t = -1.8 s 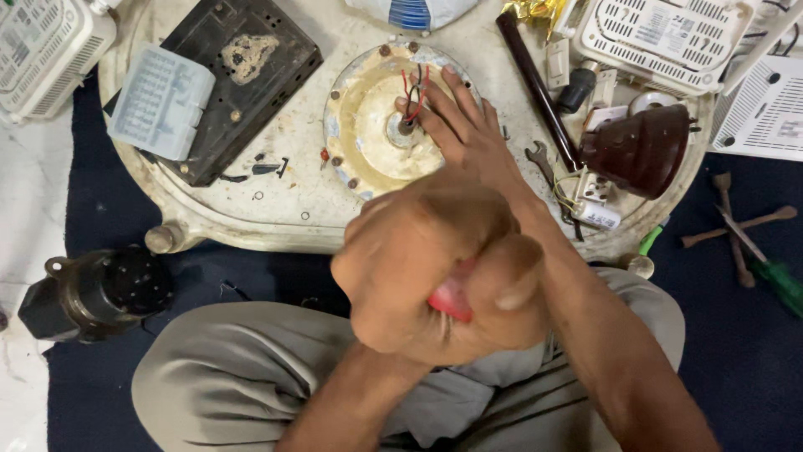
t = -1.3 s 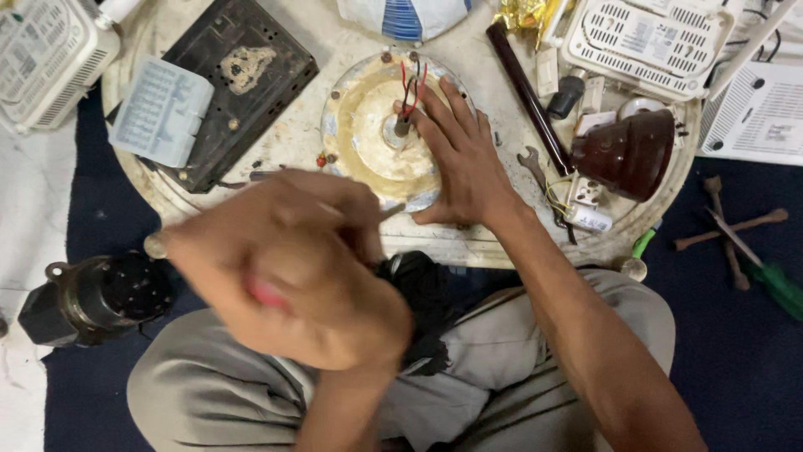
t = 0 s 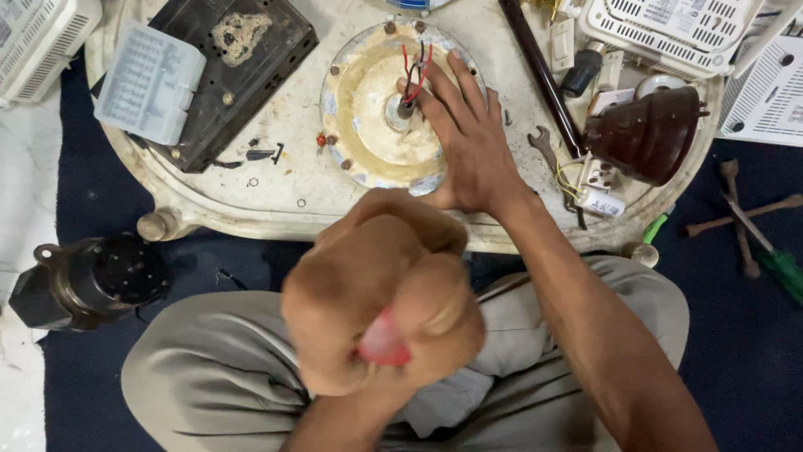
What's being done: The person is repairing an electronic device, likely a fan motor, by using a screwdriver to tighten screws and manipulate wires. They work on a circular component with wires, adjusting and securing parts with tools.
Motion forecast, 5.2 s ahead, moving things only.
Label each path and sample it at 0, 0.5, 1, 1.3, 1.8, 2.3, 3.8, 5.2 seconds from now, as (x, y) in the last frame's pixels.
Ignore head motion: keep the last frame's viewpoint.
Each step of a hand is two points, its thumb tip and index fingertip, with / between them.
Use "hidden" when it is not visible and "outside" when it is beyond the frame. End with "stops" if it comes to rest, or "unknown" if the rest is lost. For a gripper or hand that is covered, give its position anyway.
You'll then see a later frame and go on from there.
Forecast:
long red-handled screwdriver: (386, 326) (390, 291) (394, 246) (385, 255) (256, 224) (210, 178) (411, 186) (423, 193)
left hand: (428, 246)/(421, 263) (491, 247)/(489, 224) (326, 304)/(409, 307) (337, 352)/(402, 326) (91, 292)/(156, 277) (9, 182)/(84, 206) (386, 221)/(373, 201) (410, 229)/(393, 220)
right hand: (403, 208)/(415, 88) (413, 154)/(413, 93) (403, 210)/(410, 89) (416, 209)/(409, 92) (412, 205)/(412, 82) (429, 203)/(432, 82) (486, 136)/(557, 73) (489, 138)/(487, 112)

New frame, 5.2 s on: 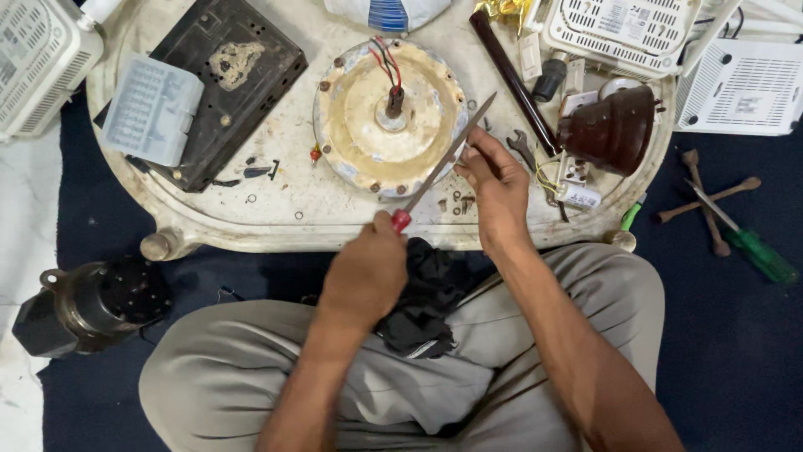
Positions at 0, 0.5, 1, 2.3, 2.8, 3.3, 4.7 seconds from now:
long red-handled screwdriver: (412, 205) (407, 238) (403, 232) (423, 140) (483, 106) (451, 92) (558, 132)
round cream fan motor with wires: (390, 118) (403, 119) (415, 106) stops
left hand: (402, 239)/(385, 232) (415, 251)/(395, 257) (417, 247)/(396, 261) (456, 163)/(416, 85) (544, 117)/(501, 49) (474, 80)/outside (584, 163)/(590, 66)
right hand: (468, 152)/(464, 129) (488, 148)/(477, 127) (490, 149)/(477, 128) (462, 141)/(454, 150) (472, 172)/(473, 138) (463, 159)/(460, 143) (473, 164)/(476, 128)

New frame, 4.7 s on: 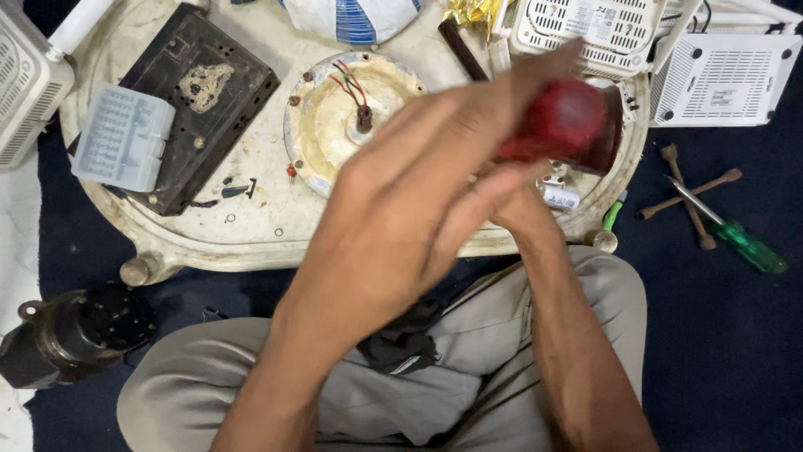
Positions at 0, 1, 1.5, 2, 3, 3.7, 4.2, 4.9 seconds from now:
long red-handled screwdriver: (521, 136) (487, 128) (506, 95) (470, 117) (440, 162) (478, 206) (498, 237) (437, 300)
round cream fan motor with wires: (360, 127) (360, 127) (363, 139) (384, 153) (366, 158) (366, 158) (386, 140) (382, 143)
left hand: (527, 175)/(515, 78) (374, 93)/(281, 42) (355, 113)/(363, 109) (382, 121)/(396, 114) (468, 212)/(428, 96) (325, 90)/(326, 38) (396, 112)/(406, 114) (409, 112)/(415, 129)
right hand: (447, 167)/(449, 130) (458, 143)/(450, 124) (466, 128)/(446, 120) (438, 167)/(422, 157) (437, 219)/(431, 204) (451, 223)/(461, 150) (550, 276)/(478, 250) (505, 341)/(430, 343)

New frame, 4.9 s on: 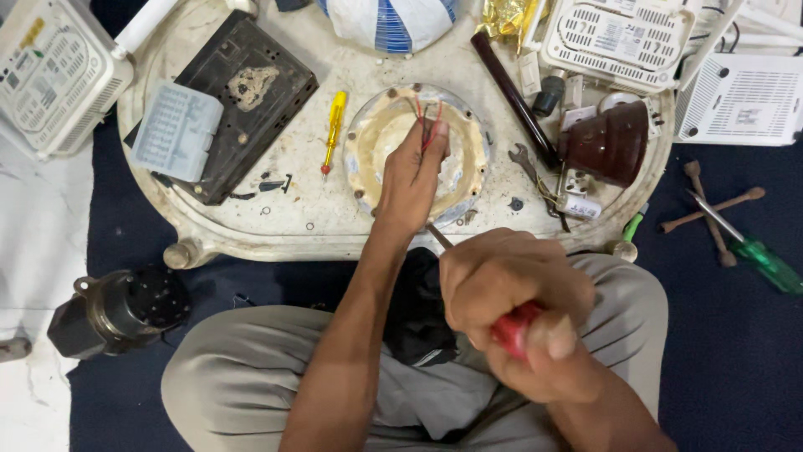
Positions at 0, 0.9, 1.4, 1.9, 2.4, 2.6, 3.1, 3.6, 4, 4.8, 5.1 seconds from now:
long red-handled screwdriver: (487, 295) (459, 290) (458, 307) (486, 249) (482, 262) (489, 271) (479, 258) (616, 171) (636, 152) (616, 158) (634, 143)
left hand: (442, 130)/(445, 145) (431, 133)/(437, 134) (435, 133)/(439, 132) (433, 133)/(439, 128) (436, 134)/(444, 128) (436, 134)/(443, 132) (437, 133)/(441, 118) (448, 130)/(448, 133) (400, 191)/(419, 196) (407, 211)/(434, 203) (402, 214)/(419, 199)
right hand: (555, 327)/(473, 336) (459, 322)/(467, 335) (529, 350)/(499, 389) (654, 285)/(551, 265) (565, 303)/(530, 290) (594, 340)/(536, 327) (551, 288)/(515, 242) (730, 140)/(690, 130) (730, 111)/(719, 121) (724, 109)/(694, 115) (728, 112)/(704, 108)

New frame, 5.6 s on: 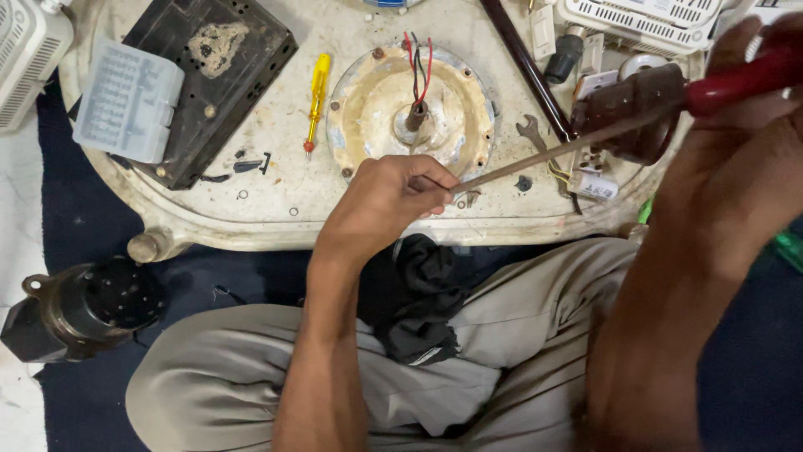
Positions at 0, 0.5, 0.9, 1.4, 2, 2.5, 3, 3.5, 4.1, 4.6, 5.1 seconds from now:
long red-handled screwdriver: (671, 104) (541, 81) (531, 49) (551, 51) (531, 61) (543, 69) (559, 80) (586, 75) stops
green-handled screwdriver: (784, 244) (784, 244) (784, 244) (784, 244) (784, 244) (784, 244) (784, 244) (784, 244) (784, 244) outside outside
left hand: (445, 199)/(453, 188) (450, 212)/(451, 204) (468, 221)/(467, 213) (516, 193)/(515, 163) (532, 198)/(538, 174) (527, 190)/(524, 143) (516, 181)/(530, 157) (574, 169)/(598, 140) (709, 193)/(732, 178) (694, 186)/(686, 170) (773, 195)/(799, 156)
right hand: (795, 31)/outside (538, 64)/outside (514, 80)/(527, 11) (533, 81)/(544, 40) (525, 106)/(527, 83) (535, 129)/(537, 115) (554, 133)/(558, 118) (627, 113)/(638, 94) (722, 198)/(750, 174) (751, 165)/(769, 149) outside

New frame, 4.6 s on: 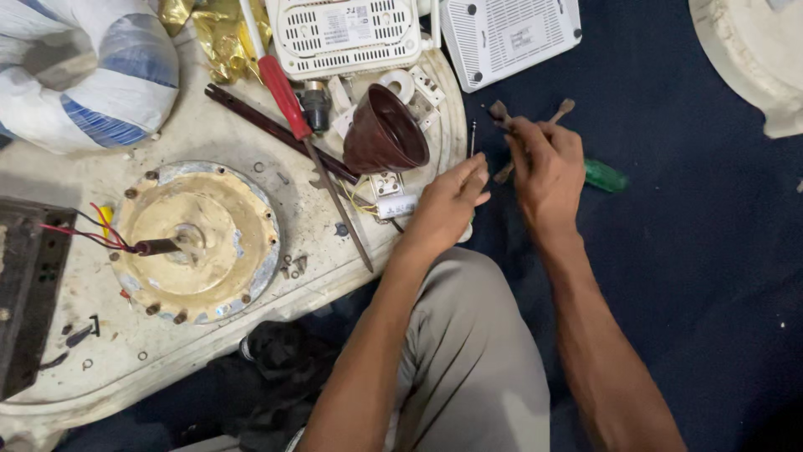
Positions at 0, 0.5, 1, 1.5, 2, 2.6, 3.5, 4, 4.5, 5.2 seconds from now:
green-handled screwdriver: (565, 161) (509, 158) (347, 213) (259, 295) (280, 293) (297, 281) (302, 258) (307, 251) (311, 250) (287, 247)
left hand: (482, 173)/(482, 155) (497, 178)/(503, 135) (352, 230)/(358, 188) (268, 288)/(273, 254) (288, 286)/(290, 253) (304, 273)/(302, 247) (314, 262)/(288, 237) (313, 259)/(285, 226) (322, 266)/(300, 237) (296, 261)/(286, 237)
right hand: (513, 136)/(518, 117) (508, 83)/(514, 47) (330, 133)/(339, 71) (221, 204)/(221, 139) (249, 205)/(249, 161) (272, 211)/(274, 187) (277, 214)/(279, 195) (294, 196)/(299, 183) (293, 188)/(296, 177) (273, 202)/(275, 174)

